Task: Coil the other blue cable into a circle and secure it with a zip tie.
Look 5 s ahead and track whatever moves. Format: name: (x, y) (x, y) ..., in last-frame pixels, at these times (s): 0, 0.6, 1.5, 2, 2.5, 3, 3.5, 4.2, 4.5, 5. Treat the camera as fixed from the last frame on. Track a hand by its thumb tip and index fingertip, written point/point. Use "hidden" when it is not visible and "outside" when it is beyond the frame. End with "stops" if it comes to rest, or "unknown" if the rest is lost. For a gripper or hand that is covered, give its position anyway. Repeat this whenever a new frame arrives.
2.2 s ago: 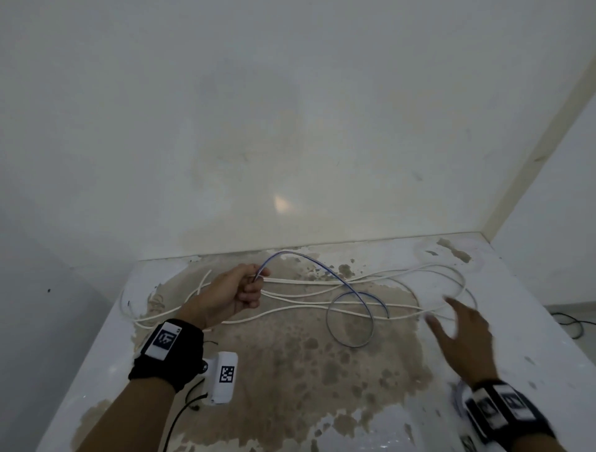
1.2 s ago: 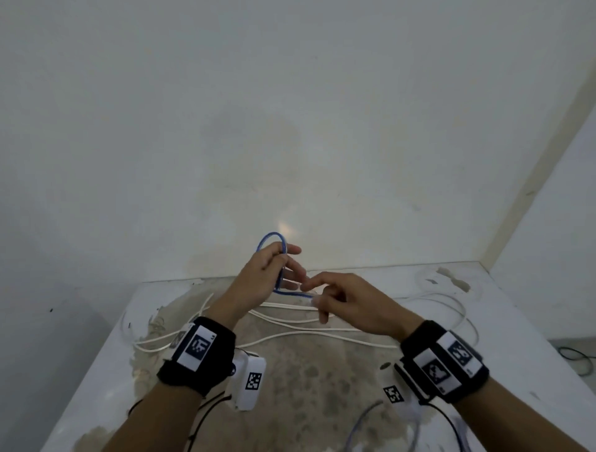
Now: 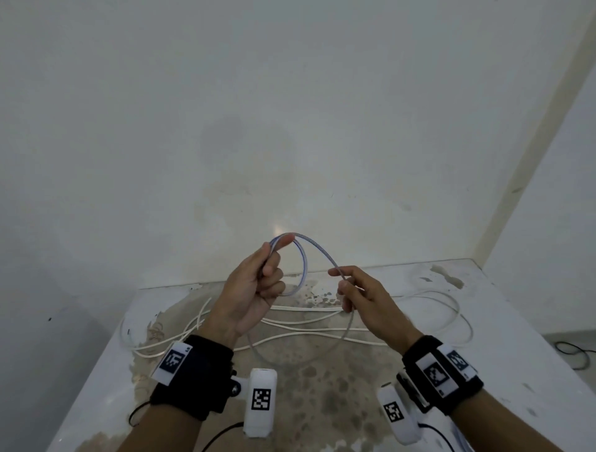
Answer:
blue cable: (307, 270) (299, 291) (278, 287) (299, 310) (307, 298) (311, 301) (308, 299) (292, 279) (291, 278) (309, 282)
left hand: (269, 245)/(293, 239) (265, 271)/(282, 245) (263, 266)/(281, 248) (310, 296)/(329, 288) (323, 291)/(336, 305) (304, 290)/(323, 292) (304, 275)/(317, 279) (274, 252)/(290, 249) (281, 254)/(299, 253) (300, 267)/(321, 274)
right hand: (343, 282)/(330, 275) (319, 318)/(307, 293) (325, 326)/(328, 332) (301, 298)/(311, 303) (332, 263)/(341, 274) (355, 281)/(356, 306) (320, 284)/(320, 274) (328, 333)/(313, 331) (319, 312)/(320, 317) (301, 312)/(307, 329)

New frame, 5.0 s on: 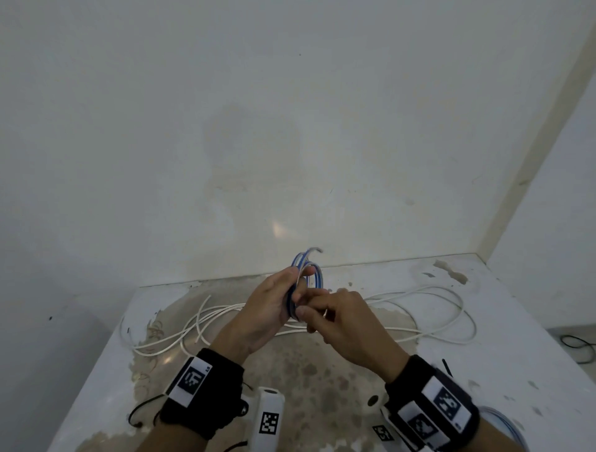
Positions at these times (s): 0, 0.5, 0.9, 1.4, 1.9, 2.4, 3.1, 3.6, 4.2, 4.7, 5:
blue cable: (305, 282) (318, 313) (311, 313) (309, 306) (313, 311) (316, 297) (316, 310) (315, 324) (310, 335) (300, 311) (303, 308)
left hand: (296, 267)/(318, 274) (308, 280)/(323, 291) (298, 280)/(319, 282) (289, 271)/(306, 274) (293, 272)/(310, 264) (290, 267)/(308, 264) (296, 280)/(306, 276) (296, 285)/(310, 274) (295, 290)/(315, 289) (275, 270)/(292, 273) (274, 270)/(293, 270)
right hand: (296, 313)/(303, 330) (329, 276)/(312, 277) (323, 277)/(307, 272) (329, 291)/(316, 279) (326, 293)/(312, 273) (335, 292)/(323, 267) (331, 286)/(315, 271) (324, 293)/(322, 280) (323, 300)/(311, 285) (323, 290)/(313, 272) (311, 280)/(300, 265)

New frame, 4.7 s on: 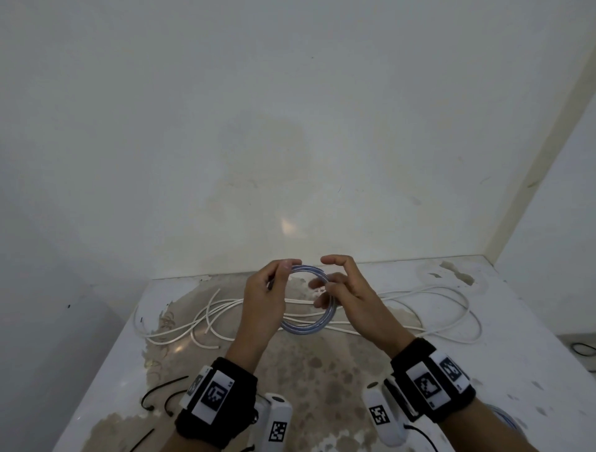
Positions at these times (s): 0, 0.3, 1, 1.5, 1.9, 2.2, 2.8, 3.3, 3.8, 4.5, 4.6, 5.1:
blue cable: (307, 300) (311, 297) (313, 301) (307, 299) (303, 312) (303, 315) (308, 308) (310, 308) (314, 309) (293, 332) (280, 340) (115, 426)
left hand: (285, 261)/(300, 264) (283, 260)/(302, 261) (298, 264)/(313, 254) (283, 265)/(300, 259) (285, 271)/(305, 270) (290, 272)/(308, 268) (284, 269)/(303, 262) (286, 273)/(300, 254) (300, 278)/(304, 252) (287, 297)/(285, 300) (268, 309)/(268, 313) (76, 396)/(106, 407)
right hand: (329, 282)/(320, 264) (318, 271)/(308, 257) (330, 268)/(315, 252) (332, 274)/(318, 258) (328, 282)/(305, 276) (321, 290)/(326, 293) (329, 274)/(311, 270) (325, 278)/(311, 261) (327, 279)/(312, 265) (291, 296)/(282, 287) (274, 305)/(265, 298) (204, 425)/(209, 428)

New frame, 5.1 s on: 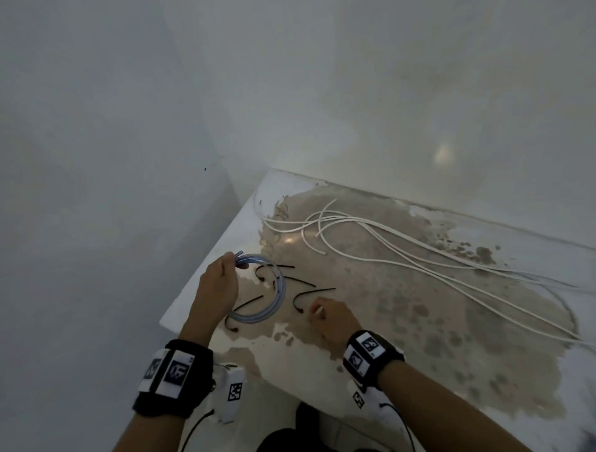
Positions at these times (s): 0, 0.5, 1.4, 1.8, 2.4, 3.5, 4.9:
blue cable: (254, 288) (265, 280) (476, 289) (542, 320) (543, 329) (568, 345) (592, 338)
black zip tie: (307, 294) (319, 288) (541, 334) (586, 274) (586, 263) outside outside
left hand: (229, 251)/(250, 270) (248, 243)/(262, 256) (487, 245)/(475, 262) (554, 273)/(553, 284) (565, 276)/(571, 289) (590, 278)/outside outside
right hand: (311, 316)/(313, 319) (313, 304)/(316, 304) (563, 320)/(543, 336) (582, 285)/(580, 276) (584, 277)/(579, 262) outside outside

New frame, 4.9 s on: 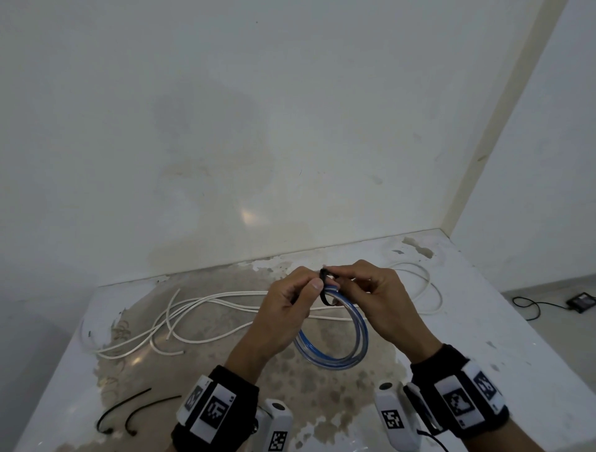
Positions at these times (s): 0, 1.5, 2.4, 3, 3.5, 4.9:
blue cable: (331, 329) (320, 342) (324, 321) (324, 317) (327, 323) (332, 331)
black zip tie: (324, 282) (330, 282) (330, 266) (335, 261) (331, 263) (332, 258)
left hand: (318, 277)/(335, 282) (326, 281)/(340, 296) (324, 275)/(332, 286) (317, 268)/(325, 280) (324, 271)/(320, 273) (327, 272)/(329, 278)
right hand: (340, 280)/(326, 268) (334, 262)/(326, 262) (335, 264)/(330, 265) (338, 259)/(335, 262) (335, 258)/(333, 262) (336, 250)/(332, 256)

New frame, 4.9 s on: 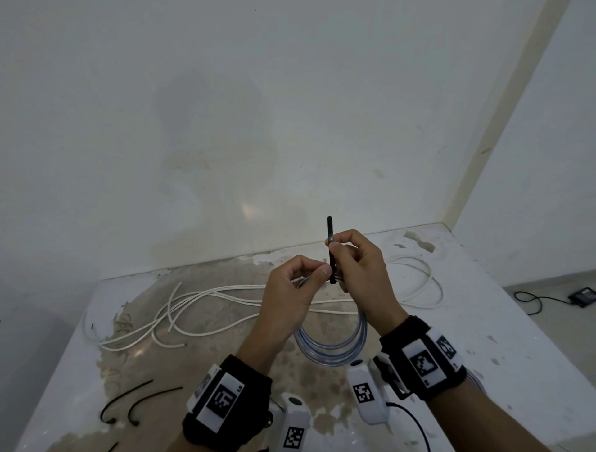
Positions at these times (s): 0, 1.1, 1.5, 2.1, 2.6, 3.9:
blue cable: (331, 324) (328, 317) (328, 308) (326, 313) stops
black zip tie: (332, 252) (323, 248) (323, 244) (320, 279) (322, 284) (327, 251)
left hand: (326, 266)/(328, 272) (313, 262)/(318, 266) (311, 260)/(316, 264) (307, 266)/(309, 275) (310, 268)/(313, 273) (319, 270)/(321, 272)
right hand: (336, 244)/(331, 250) (343, 262)/(344, 247) (339, 268)/(340, 266) (329, 279)/(322, 270) (327, 282)/(323, 274) (338, 267)/(318, 246)

